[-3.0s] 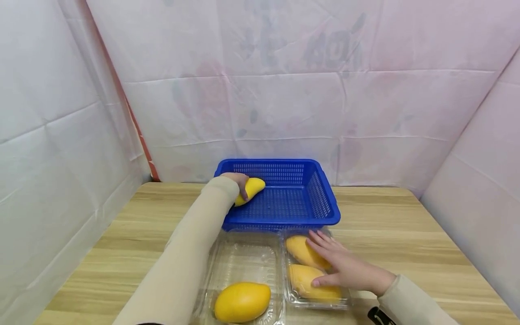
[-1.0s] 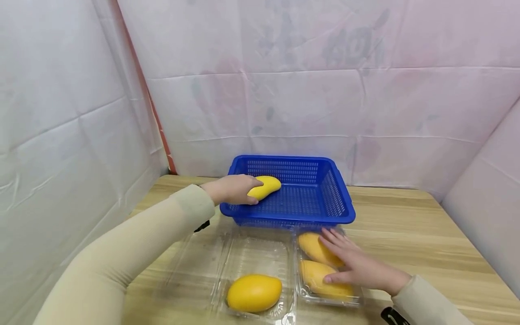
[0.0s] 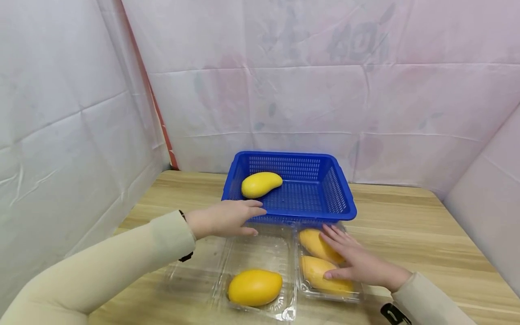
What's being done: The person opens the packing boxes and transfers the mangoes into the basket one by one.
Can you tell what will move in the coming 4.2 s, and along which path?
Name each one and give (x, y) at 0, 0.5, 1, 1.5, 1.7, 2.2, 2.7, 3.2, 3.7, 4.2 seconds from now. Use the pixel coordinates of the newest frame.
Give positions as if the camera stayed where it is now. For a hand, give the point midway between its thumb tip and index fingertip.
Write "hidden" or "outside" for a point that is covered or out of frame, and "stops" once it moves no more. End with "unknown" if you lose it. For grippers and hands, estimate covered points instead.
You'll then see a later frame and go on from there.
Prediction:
plump orange-yellow mango: (255, 287) (255, 287) (255, 287) (259, 288) (260, 287) (261, 281) (262, 279) (262, 278) (262, 269) (261, 257)
left hand: (269, 226) (275, 257) (279, 283) (275, 294) (275, 295) (274, 288) (277, 288) (277, 288) (277, 278) (275, 266)

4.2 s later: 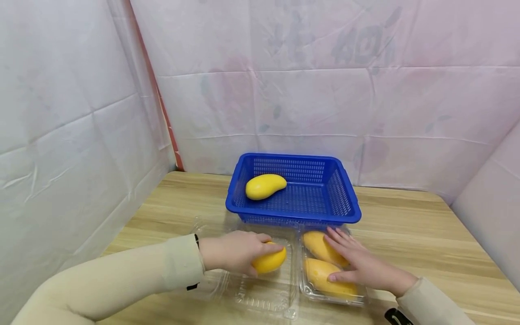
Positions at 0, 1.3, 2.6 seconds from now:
plump orange-yellow mango: (264, 258) (260, 212) (261, 186)
left hand: (279, 267) (276, 215) (278, 184)

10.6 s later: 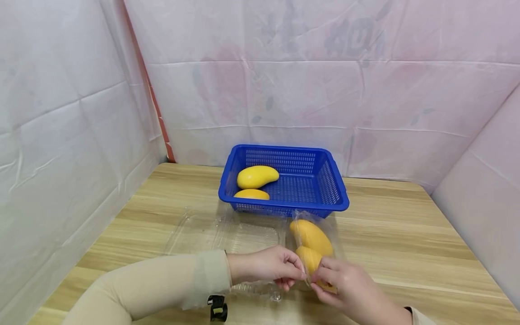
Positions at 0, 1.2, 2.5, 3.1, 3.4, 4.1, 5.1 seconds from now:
left hand: (312, 285) (313, 291) (310, 291) (302, 259) (296, 229) (299, 222) (301, 223)
right hand: (323, 292) (322, 291) (322, 291) (322, 290) (322, 291) (320, 293) (304, 221)

